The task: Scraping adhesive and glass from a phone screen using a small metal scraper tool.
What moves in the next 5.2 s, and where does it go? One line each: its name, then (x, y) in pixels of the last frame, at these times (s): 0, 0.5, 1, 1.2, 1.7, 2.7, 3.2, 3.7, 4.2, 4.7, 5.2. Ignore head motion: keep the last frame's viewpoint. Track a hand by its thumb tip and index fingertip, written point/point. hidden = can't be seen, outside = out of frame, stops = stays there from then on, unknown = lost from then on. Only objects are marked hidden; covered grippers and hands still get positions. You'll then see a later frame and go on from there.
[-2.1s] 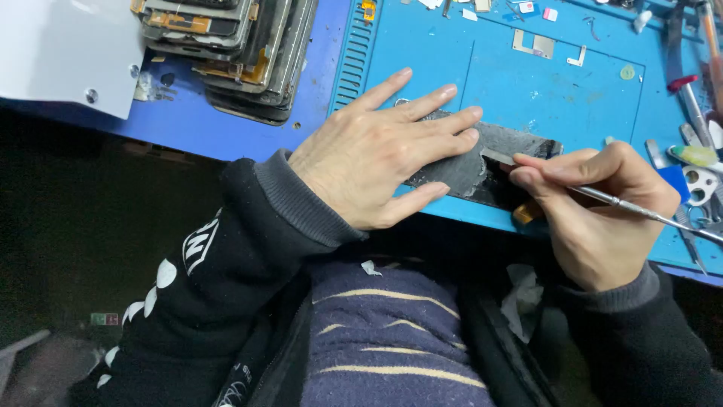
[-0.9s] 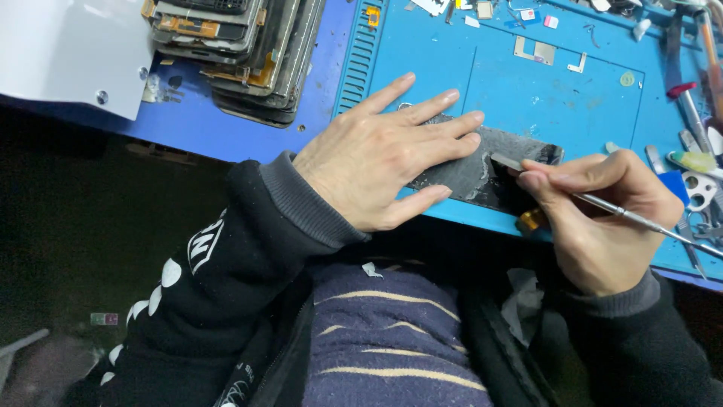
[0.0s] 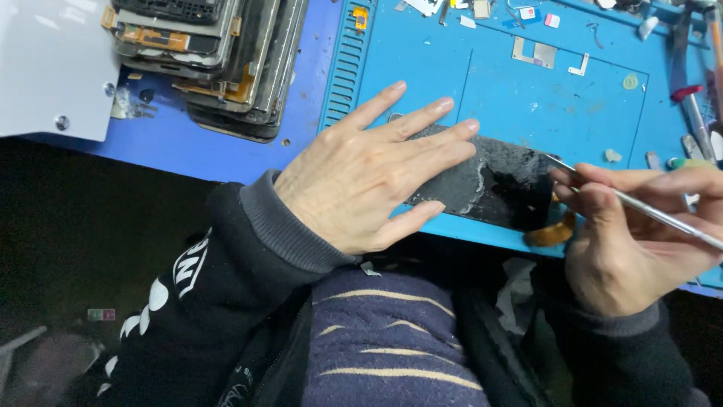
small metal scraper tool: (660, 216) (671, 164) (654, 182) (644, 221) (674, 237) (657, 253) (647, 234) (638, 234) (635, 238) (640, 240) (628, 241)
left hand: (437, 210)/(464, 143) (446, 199)/(474, 132) (448, 215)/(482, 151) (456, 219)/(503, 155) (473, 244)/(534, 144) (448, 226)/(466, 151) (441, 229)/(461, 155) stops
right hand: (597, 182)/(653, 184) (566, 155)/(615, 145) (553, 175)/(576, 166) (551, 194)/(574, 189) (572, 204)/(598, 204) (547, 201)/(577, 207) (544, 194)/(580, 205) (543, 187)/(578, 203) (535, 191)/(570, 216) (543, 198)/(580, 222) (531, 200)/(571, 219)

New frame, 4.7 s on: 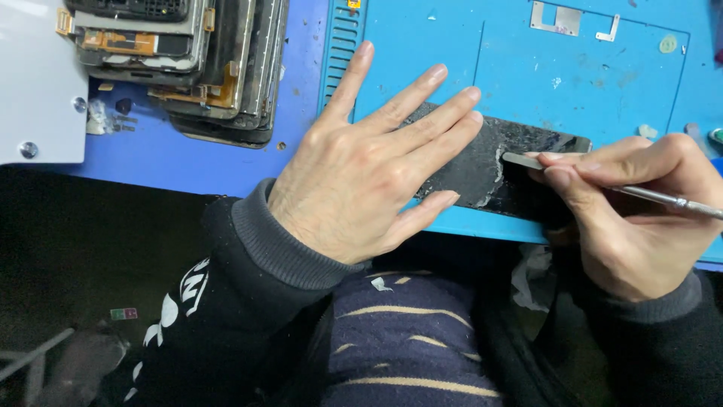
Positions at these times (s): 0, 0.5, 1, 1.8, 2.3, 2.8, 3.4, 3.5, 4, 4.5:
small metal scraper tool: (674, 201) (661, 203) (664, 204) (666, 215) (674, 209) (657, 206) (659, 210) (673, 211) (665, 204) (676, 205)
right hand: (563, 160)/(605, 184) (549, 162)/(595, 181) (549, 160)/(583, 179) (553, 166)/(589, 188) (557, 163)/(596, 188) (546, 164)/(584, 175) (550, 162)/(586, 176) (559, 164)/(596, 181) (550, 162)/(586, 176) (561, 164)/(593, 179)

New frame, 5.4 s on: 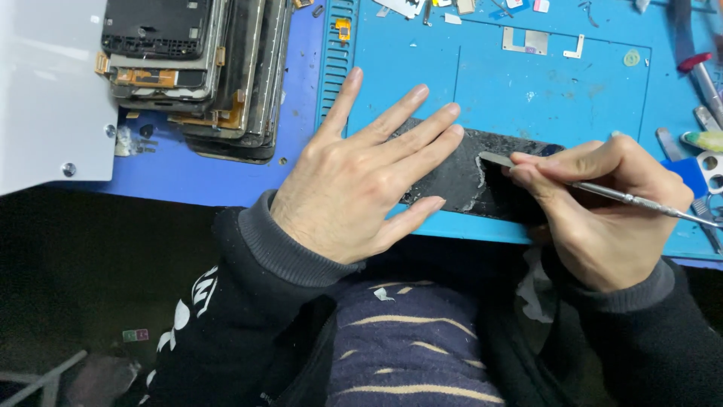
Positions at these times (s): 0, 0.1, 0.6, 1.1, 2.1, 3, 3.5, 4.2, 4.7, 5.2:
small metal scraper tool: (630, 199) (636, 203) (620, 215) (624, 206) (631, 204) (623, 199) (633, 198) (626, 196) (642, 195) (640, 193)

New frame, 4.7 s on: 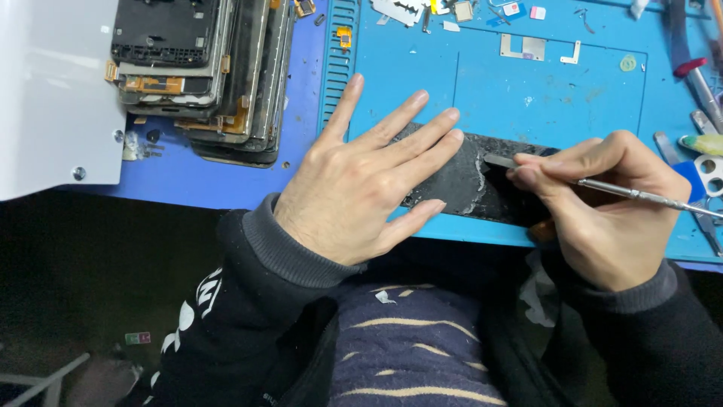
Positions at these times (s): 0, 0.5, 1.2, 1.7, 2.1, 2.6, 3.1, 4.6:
small metal scraper tool: (636, 194) (634, 193) (638, 194) (638, 195) (631, 196) (633, 195) (620, 193) (625, 199)
right hand: (537, 163)/(565, 177) (535, 165)/(564, 181) (534, 163)/(571, 180) (535, 165)/(571, 182) (530, 163)/(561, 178) (529, 162)/(565, 179) (520, 162)/(547, 173) (528, 166)/(557, 180)

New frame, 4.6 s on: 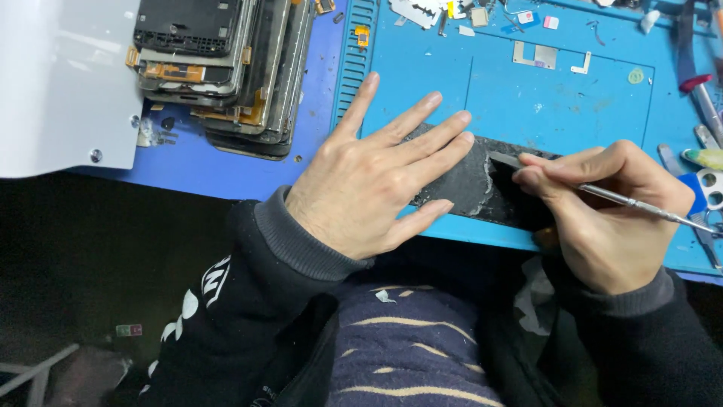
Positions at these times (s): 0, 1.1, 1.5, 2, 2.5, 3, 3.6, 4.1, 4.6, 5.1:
small metal scraper tool: (633, 202) (629, 203) (635, 204) (627, 199) (628, 198) (638, 202) (679, 155) (636, 142) (632, 160) (647, 152)
right hand: (537, 168)/(565, 183) (529, 170)/(558, 181) (539, 168)/(570, 184) (533, 168)/(557, 177) (528, 165)/(553, 181) (540, 165)/(564, 177) (597, 152)/(643, 140) (553, 140)/(590, 135) (546, 148)/(582, 150) (558, 140)/(593, 143)

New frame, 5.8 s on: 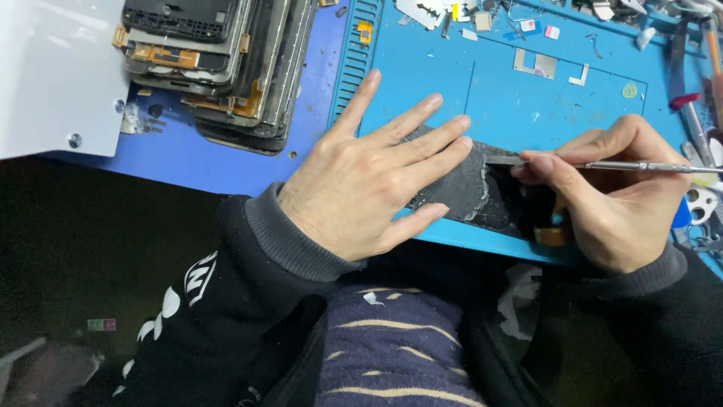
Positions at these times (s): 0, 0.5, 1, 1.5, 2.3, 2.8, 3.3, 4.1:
small metal scraper tool: (633, 166) (633, 168) (633, 175) (636, 177) (637, 189) (635, 193) (636, 185) (672, 163)
left hand: (444, 214)/(462, 141) (439, 214)/(461, 141) (441, 215)/(461, 143) (440, 215)/(461, 142) (442, 213)/(462, 140) (441, 213)/(462, 140) (442, 213)/(463, 140) (452, 207)/(483, 130)
right hand: (544, 155)/(576, 161) (544, 155)/(577, 162) (543, 158)/(578, 165) (542, 159)/(582, 169) (545, 163)/(583, 177) (545, 163)/(579, 182) (543, 163)/(578, 185) (569, 150)/(604, 135)

